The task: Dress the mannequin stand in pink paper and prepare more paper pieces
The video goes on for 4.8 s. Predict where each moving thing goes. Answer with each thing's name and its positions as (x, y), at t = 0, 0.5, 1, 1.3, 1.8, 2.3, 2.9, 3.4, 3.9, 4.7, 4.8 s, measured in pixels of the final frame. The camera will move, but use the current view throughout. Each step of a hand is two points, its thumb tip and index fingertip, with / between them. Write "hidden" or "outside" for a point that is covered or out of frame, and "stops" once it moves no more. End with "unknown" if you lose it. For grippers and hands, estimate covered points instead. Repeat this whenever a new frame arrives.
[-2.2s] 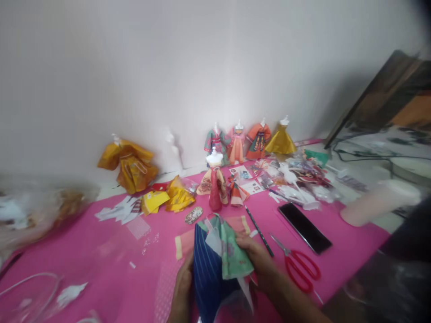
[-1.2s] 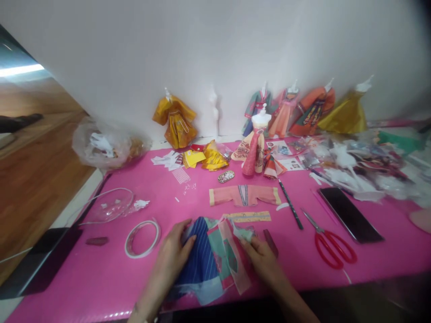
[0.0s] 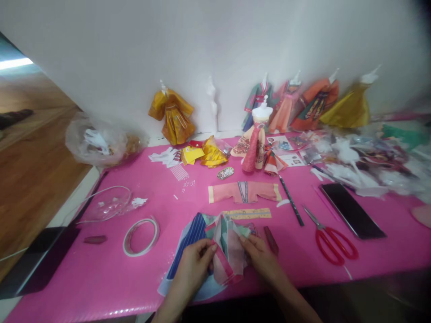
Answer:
bundle of blue, green and pink fabric pieces: (210, 253) (211, 253) (211, 254) (215, 255) (213, 254) (215, 251) (215, 253) (214, 252) (208, 243) (214, 252) (208, 241)
left hand: (217, 242)/(217, 257) (199, 239)/(196, 253) (194, 236)/(193, 252) (217, 246)/(219, 253) (211, 245)/(214, 254) (218, 241)/(218, 253) (203, 234)/(201, 253) (199, 230)/(200, 247) (222, 259)/(232, 256) (214, 245)/(216, 240) (226, 249)/(225, 244)
right hand: (237, 236)/(237, 249) (238, 237)/(235, 246) (236, 249)/(229, 244) (236, 250)/(229, 243) (237, 249)/(232, 247) (238, 248)/(234, 243) (248, 236)/(245, 226) (242, 232)/(252, 241) (235, 233)/(232, 225) (238, 235)/(236, 220) (238, 237)/(235, 220)

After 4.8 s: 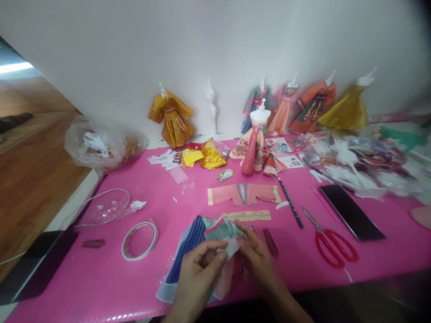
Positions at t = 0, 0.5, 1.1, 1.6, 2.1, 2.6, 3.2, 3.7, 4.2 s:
bundle of blue, green and pink fabric pieces: (207, 244) (208, 247) (216, 253) (213, 247) (206, 247) (213, 247) (221, 254) (216, 253) (217, 252)
left hand: (225, 253)/(224, 248) (223, 248)/(220, 248) (211, 245)/(211, 246) (237, 251)/(239, 260) (242, 241)/(243, 247) (233, 259)/(232, 257) (200, 252)/(193, 255) (201, 259)/(202, 255) (218, 268)/(217, 263)
right hand: (238, 240)/(235, 223) (243, 242)/(245, 224) (279, 234)/(280, 216) (272, 232)/(273, 218) (243, 244)/(238, 227) (277, 229)/(277, 211) (271, 232)/(270, 218) (266, 236)/(265, 222) (265, 238)/(262, 225)

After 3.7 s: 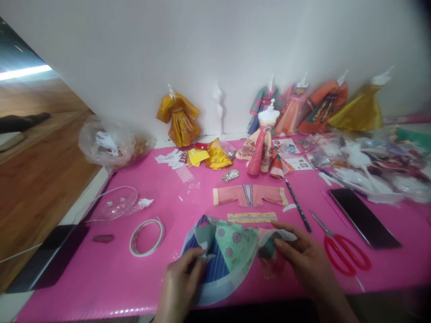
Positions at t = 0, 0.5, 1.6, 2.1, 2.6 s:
bundle of blue, green and pink fabric pieces: (222, 253) (223, 252) (214, 256) (216, 263) (218, 259)
left hand: (207, 258)/(207, 254) (223, 268)/(222, 263) (211, 258)/(214, 263) (190, 251)/(190, 244) (194, 247)/(189, 253)
right hand: (274, 238)/(272, 224) (272, 240)/(269, 227) (228, 249)/(221, 245) (230, 254)/(222, 242) (250, 231)/(248, 231)

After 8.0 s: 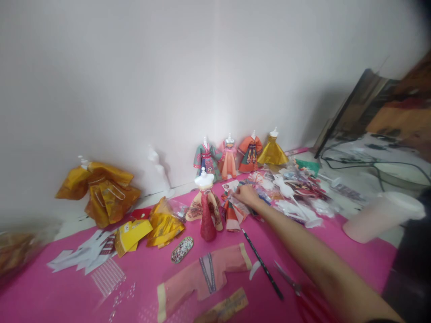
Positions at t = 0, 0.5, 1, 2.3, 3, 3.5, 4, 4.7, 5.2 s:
bundle of orange patterned fabric pieces: (234, 210) (238, 208) (244, 286) outside outside outside outside outside outside
right hand: (235, 194)/(237, 190) (234, 198)/(235, 197) (239, 273)/(244, 256) outside outside outside outside outside outside

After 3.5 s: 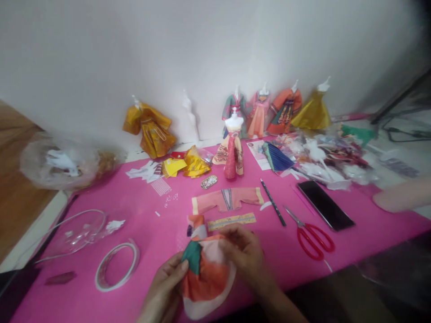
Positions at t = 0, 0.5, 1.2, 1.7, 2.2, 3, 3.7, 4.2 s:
bundle of orange patterned fabric pieces: (205, 266) (214, 255) (222, 255) (217, 255) (210, 247) (207, 263) (210, 264) (213, 266)
left hand: (191, 261)/(197, 252) (202, 248)/(208, 244) (217, 254)/(216, 255) (197, 241)/(207, 237) (203, 258)/(208, 250) (206, 252)/(205, 243) (209, 265)/(207, 262) (207, 268)/(201, 270)
right hand: (218, 243)/(219, 238) (236, 233)/(234, 226) (220, 249)/(224, 225) (243, 222)/(242, 215) (225, 254)/(221, 236) (215, 253)/(216, 245) (221, 239)/(219, 247) (224, 227)/(217, 227)

